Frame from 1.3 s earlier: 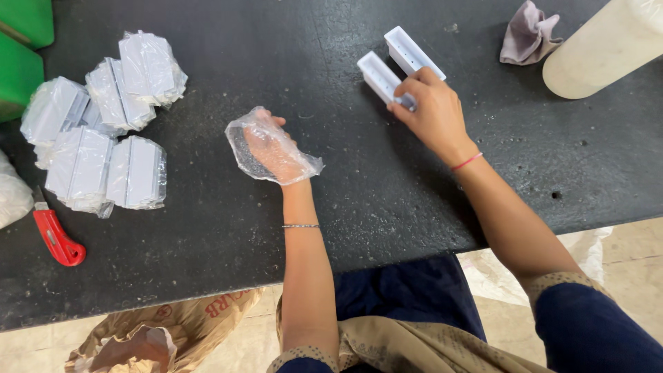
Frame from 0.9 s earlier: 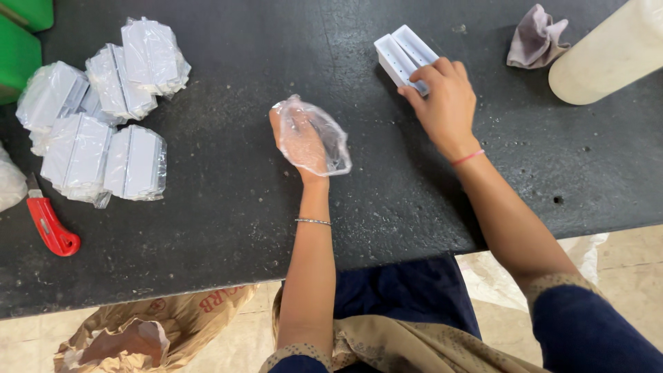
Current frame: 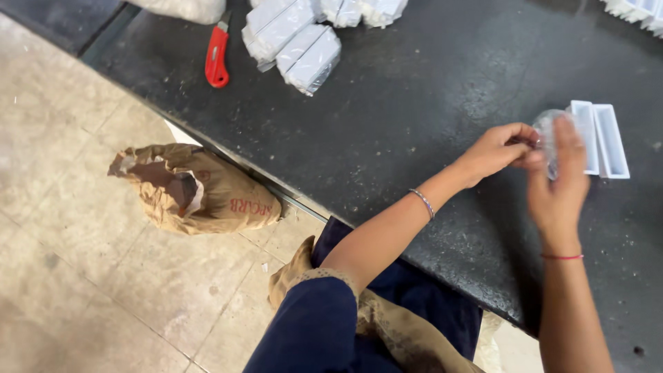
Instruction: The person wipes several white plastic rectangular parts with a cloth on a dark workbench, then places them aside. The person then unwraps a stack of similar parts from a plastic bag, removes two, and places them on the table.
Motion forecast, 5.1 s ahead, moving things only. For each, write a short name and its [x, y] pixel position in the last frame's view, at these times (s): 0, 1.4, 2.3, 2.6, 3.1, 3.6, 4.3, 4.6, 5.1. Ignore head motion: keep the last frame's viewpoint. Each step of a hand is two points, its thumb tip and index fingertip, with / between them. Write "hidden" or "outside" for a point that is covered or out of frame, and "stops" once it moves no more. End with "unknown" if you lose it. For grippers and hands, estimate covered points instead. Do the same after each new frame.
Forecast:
clear plastic bag: [550, 140] outside hidden hidden hidden hidden hidden hidden hidden
clear plastic bag: [309, 59] hidden [394, 137] [421, 132] [476, 155] [467, 153] stops
white rectangular plastic part: [317, 64] hidden [403, 137] [427, 134] [475, 154] [465, 153] stops
white rectangular plastic part: [298, 51] hidden [382, 134] [415, 124] hidden hidden hidden hidden hidden
right hand: [543, 154]/[561, 127] outside outside [532, 154]/[524, 146] [505, 160]/[511, 143] [490, 156]/[497, 140] [486, 155]/[492, 146] stops

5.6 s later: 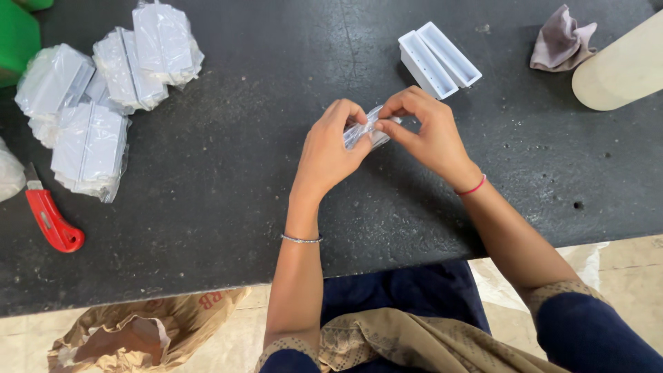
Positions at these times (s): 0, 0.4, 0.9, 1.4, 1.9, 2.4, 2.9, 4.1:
left hand: [368, 136]/[358, 120] [366, 132]/[361, 119] [364, 129]/[364, 121] [360, 130]/[363, 123] [370, 139]/[362, 127] [370, 133]/[363, 124] [369, 133]/[362, 126] [374, 140]/[369, 130]

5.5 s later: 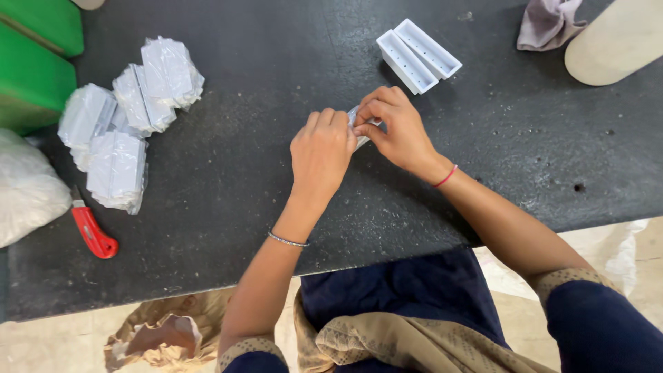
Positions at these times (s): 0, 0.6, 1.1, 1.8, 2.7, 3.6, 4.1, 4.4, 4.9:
clear plastic bag: [357, 128] [359, 137] [355, 147] [362, 146] [354, 144] [355, 138] [351, 142] [351, 147] [360, 145]
white rectangular plastic part: [357, 130] [359, 138] [355, 148] [362, 146] [354, 145] [355, 139] [351, 143] [351, 148] [360, 146]
left hand: [350, 129]/[343, 129] [348, 129]/[344, 125] [344, 130]/[344, 124] [351, 134]/[345, 138] [342, 129]/[339, 125] [345, 127]/[339, 129] [336, 128]/[336, 124] [338, 133]/[339, 129] [349, 137]/[343, 137]

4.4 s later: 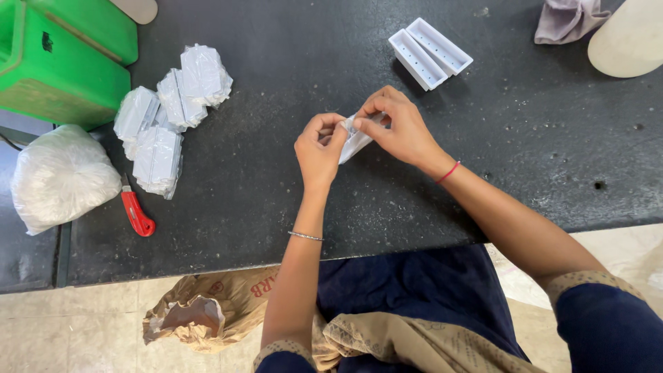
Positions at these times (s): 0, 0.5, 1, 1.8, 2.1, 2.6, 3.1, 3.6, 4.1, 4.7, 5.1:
left hand: [342, 123]/[343, 120] [350, 126]/[344, 127] [345, 122]/[340, 121] [348, 137]/[349, 118] [350, 132]/[352, 120] [345, 127]/[344, 124] [336, 126]/[335, 122] [340, 122]/[341, 120] [341, 118]/[339, 118] [348, 135]/[343, 118] [356, 129]/[355, 118]
right hand: [358, 126]/[362, 120] [357, 123]/[363, 122] [359, 124]/[364, 120] [364, 123]/[362, 118] [363, 124]/[363, 120] [368, 125]/[369, 124] [372, 123]/[370, 122] [369, 128]/[371, 121] [364, 145]/[361, 129] [374, 129]/[368, 114] [366, 137]/[364, 126]

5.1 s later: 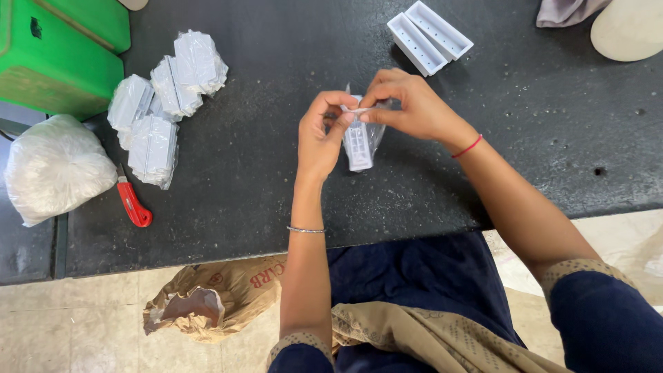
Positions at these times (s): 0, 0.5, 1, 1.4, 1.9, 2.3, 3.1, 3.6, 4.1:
clear plastic bag: [360, 132] [361, 128] [360, 125] [355, 107] [353, 108] [354, 111] [360, 107] [367, 90] [359, 94]
white rectangular plastic part: [357, 135] [361, 132] [360, 127] [357, 118] [356, 119] [357, 119] [345, 120] [363, 90] [356, 95]
left hand: [353, 114]/[352, 102] [356, 126]/[345, 113] [338, 117]/[332, 117] [318, 115]/[316, 118] [332, 115]/[333, 103] [324, 115]/[327, 111] [357, 134]/[344, 113] [338, 82]/[344, 77] [328, 79]/[334, 77]
right hand: [364, 122]/[362, 110] [365, 103]/[368, 110] [372, 103]/[369, 97] [385, 66]/[385, 60] [374, 100]/[360, 100] [392, 85]/[371, 81] [365, 120]/[354, 106] [368, 95]/[372, 77] [362, 93]/[365, 81]

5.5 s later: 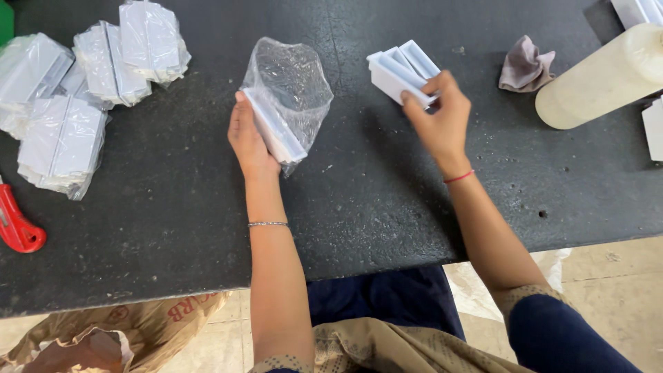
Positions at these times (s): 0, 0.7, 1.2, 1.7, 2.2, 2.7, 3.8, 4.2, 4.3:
clear plastic bag: [286, 100] [331, 127] [335, 120] [354, 133] [367, 143] [363, 149] [362, 146] [357, 145] [356, 143]
white rectangular plastic part: [399, 81] [387, 93] stops
white rectangular plastic part: [273, 125] [311, 126] [312, 128] [325, 132] [339, 149] [340, 157] [341, 151] stops
left hand: [239, 98]/[255, 94] [287, 95]/[295, 89] [298, 91]/[300, 89] [310, 94]/[321, 90] [337, 111]/[340, 101] [337, 116]/[334, 104] [329, 110]/[325, 117] [319, 111]/[317, 118] [318, 110]/[317, 116]
right hand: [406, 94]/[426, 93] [395, 99]/[405, 81] [376, 131]/[378, 127] [366, 147]/[353, 99] [358, 135]/[360, 115] [353, 143]/[360, 124] [347, 149]/[346, 114] stops

